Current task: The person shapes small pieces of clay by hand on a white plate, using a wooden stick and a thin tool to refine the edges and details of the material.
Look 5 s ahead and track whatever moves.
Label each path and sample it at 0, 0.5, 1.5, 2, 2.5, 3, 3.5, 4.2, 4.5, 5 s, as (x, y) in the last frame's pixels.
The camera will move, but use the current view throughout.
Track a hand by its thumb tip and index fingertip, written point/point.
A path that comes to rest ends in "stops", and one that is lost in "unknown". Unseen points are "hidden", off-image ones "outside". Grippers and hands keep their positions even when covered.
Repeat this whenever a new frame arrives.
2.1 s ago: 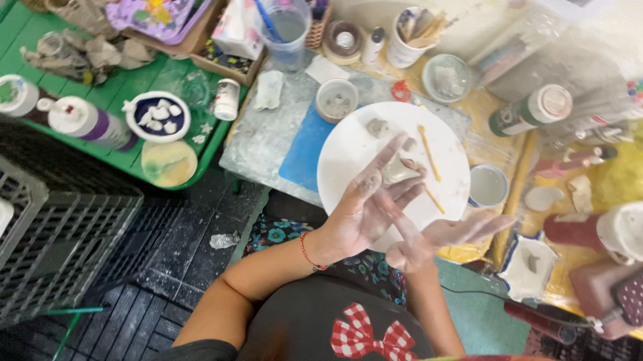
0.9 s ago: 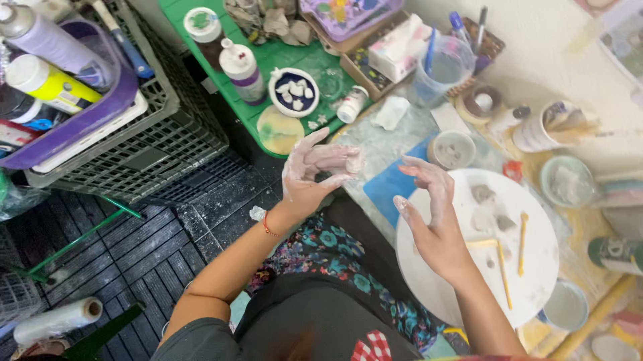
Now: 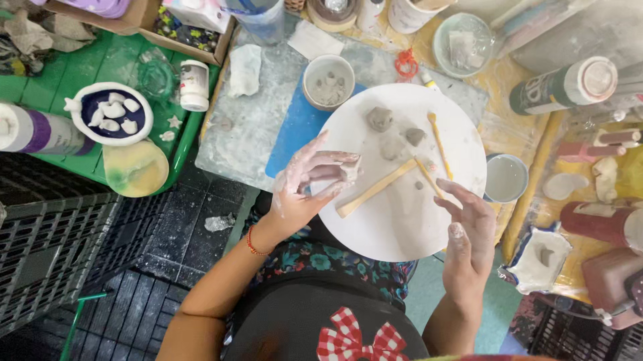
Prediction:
small cone-shaped gray clay piece: (349, 172) (352, 168) (357, 158) (357, 158) (357, 158) (357, 158) (357, 158) hidden hidden hidden
small clear bag of dark metal pins: (466, 48) (466, 48) (466, 48) (466, 48) (466, 48) (466, 48) (454, 60) (417, 174) (417, 193) (418, 197)
left hand: (345, 186)/(326, 129) (348, 160)/(361, 134) (334, 188)/(336, 144) (367, 96)/(441, 68) (332, 101)/(410, 69) (375, 83)/(401, 30) (430, 92)/(448, 51) (394, 177)/(408, 162) (393, 195)/(407, 183) (398, 197)/(409, 186)
right hand: (456, 221)/(463, 191) (458, 223)/(462, 193) (434, 223)/(444, 217) (359, 242)/(373, 189) (380, 208)/(393, 162) (455, 85)/(502, 35) (452, 75)/(473, 62) (419, 191)/(441, 173) (419, 207)/(442, 192) (419, 211)/(443, 200)

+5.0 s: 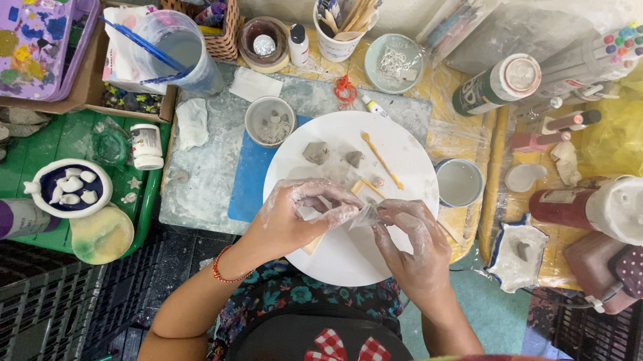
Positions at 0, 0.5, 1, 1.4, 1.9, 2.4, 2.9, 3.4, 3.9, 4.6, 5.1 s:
small clear bag of dark metal pins: (365, 214) (366, 217) (364, 216) (367, 214) (365, 215) (365, 211) (360, 209) (364, 209) (362, 209) (394, 147) (386, 61)
left hand: (346, 217)/(356, 203) (348, 221)/(358, 207) (344, 221)/(359, 201) (349, 222)/(358, 202) (343, 219)/(354, 207) (348, 217)/(354, 197) (343, 214)/(344, 201) (346, 225)/(353, 211) (346, 220)/(346, 203) (341, 189)/(338, 175) (341, 151)/(337, 139)
right hand: (373, 225)/(388, 212) (375, 227)/(392, 215) (375, 226)/(388, 215) (375, 225)/(387, 214) (374, 225)/(394, 211) (371, 223)/(384, 211) (369, 225)/(381, 212) (368, 226)/(380, 213) (369, 223)/(380, 210) (400, 157)/(411, 133) (376, 70)/(388, 58)

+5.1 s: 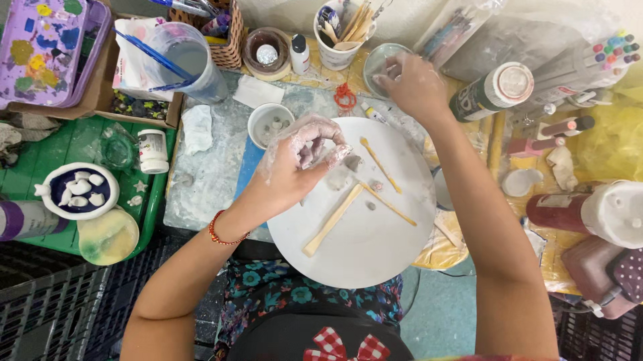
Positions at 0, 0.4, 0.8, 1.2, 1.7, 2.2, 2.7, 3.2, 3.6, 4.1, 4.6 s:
small clear bag of shiny silver findings: hidden hidden hidden (411, 57) (388, 73) (389, 84) stops
left hand: (343, 157)/(339, 146) (333, 161)/(331, 150) (330, 160)/(329, 149) (329, 159)/(329, 150) (345, 151)/(341, 138) (363, 84)/(370, 75) (367, 80)/(382, 58) (382, 162)/(374, 122) (376, 199)/(357, 166) (317, 220)/(300, 196) (321, 219)/(300, 196)
right hand: (377, 79)/(389, 67) (398, 75)/(417, 46) (402, 76)/(416, 56) (427, 53)/(432, 47) (402, 74)/(415, 57) (407, 74)/(421, 52) (413, 84)/(425, 58) (403, 172)/(412, 156) (395, 198)/(403, 188) (399, 218)/(408, 211) (388, 224)/(391, 217)

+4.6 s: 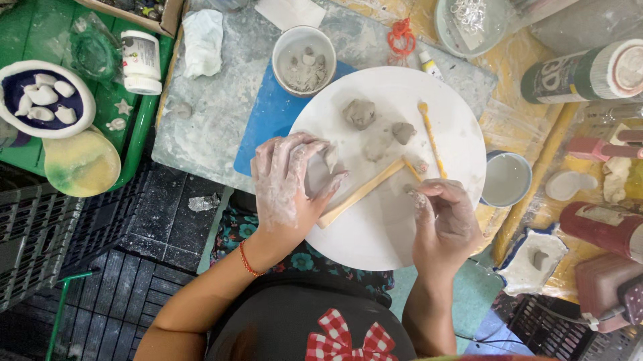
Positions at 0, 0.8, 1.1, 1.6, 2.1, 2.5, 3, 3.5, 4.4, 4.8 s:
small cone-shaped gray clay piece: (331, 157) (338, 161) (336, 159) (371, 215) (387, 225) (384, 223) (381, 224) stops
thin yellow pointed sculpting tool: (415, 173) (415, 173) (437, 200) (460, 229) (459, 240) (454, 257) (446, 255) (442, 252) stops
left hand: (342, 177)/(324, 145) (334, 176)/(328, 150) (333, 174)/(328, 150) (359, 233)/(365, 206) (377, 246)/(385, 221) (380, 239)/(385, 218) (379, 240)/(383, 220) stops
right hand: (419, 196)/(426, 189) (419, 204)/(439, 195) (436, 207)/(445, 198) (463, 241)/(460, 238) (455, 247)/(460, 242) (452, 263)/(454, 250) (441, 258)/(447, 249) (429, 254)/(428, 248) (420, 255)/(419, 250) (425, 261)/(441, 244)

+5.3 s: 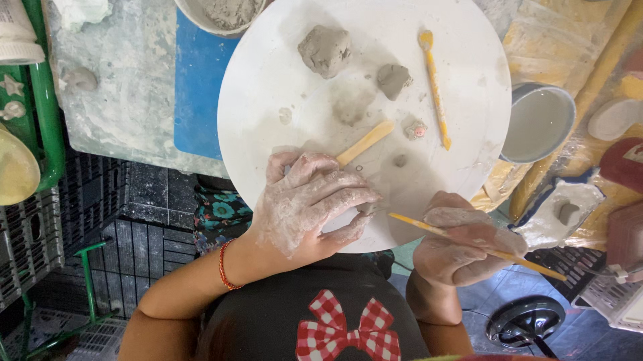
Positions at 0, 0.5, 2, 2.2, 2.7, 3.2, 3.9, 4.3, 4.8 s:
small cone-shaped gray clay piece: (367, 209) (369, 210) (367, 211) (371, 212) (364, 222) (365, 220) (364, 215) stops
thin yellow pointed sculpting tool: (477, 247) (448, 258) (505, 244) (483, 169) (463, 115) stops
tiny metal eye pin: (360, 168) (360, 168) (360, 168) (360, 168) hidden hidden (371, 219) stops
left hand: (366, 215)/(373, 196) (365, 220)/(379, 197) (363, 220)/(375, 200) (363, 222)/(377, 200) (354, 232)/(365, 209) (356, 229)/(366, 206) (358, 230)/(364, 201) stops
right hand: (472, 249)/(469, 218) (425, 236)/(432, 227) (526, 243)/(502, 226) (461, 167)/(482, 172) (364, 186)/(377, 170) (387, 197)/(399, 179) (380, 229)/(392, 216) (378, 227)/(392, 212) (383, 222)/(393, 215)

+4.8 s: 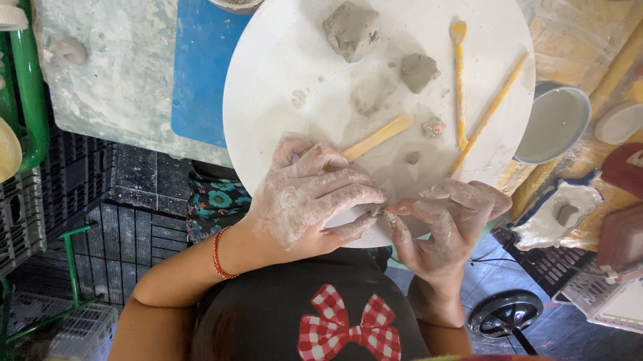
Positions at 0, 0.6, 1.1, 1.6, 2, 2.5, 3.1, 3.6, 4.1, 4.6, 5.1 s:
small cone-shaped gray clay piece: (375, 210) (375, 211) (378, 211) (380, 208) (378, 207) (378, 222) (368, 259) (367, 255) (369, 248) (367, 223) (378, 213)
tiny metal eye pin: (384, 211) hidden hidden hidden hidden hidden (393, 259) (392, 253) (391, 247) hidden hidden
left hand: (373, 223)/(378, 197) (372, 225)/(380, 197) (372, 225)/(382, 198) (373, 224)/(385, 194) (370, 220)/(394, 176) (368, 241)/(399, 184) (366, 276)/(419, 209) (367, 270)/(420, 206) (361, 258)/(407, 198) (358, 246)/(396, 180) (359, 240)/(393, 194)
right hand: (391, 218)/(402, 211) (388, 214)/(405, 219) (395, 225)/(417, 229) (398, 223)/(416, 215) (406, 221)/(415, 207) (413, 223)/(417, 210) (394, 256)/(401, 238) (384, 255)/(389, 231) (397, 248)/(401, 230) (418, 248)/(414, 237) (428, 248)/(421, 231)

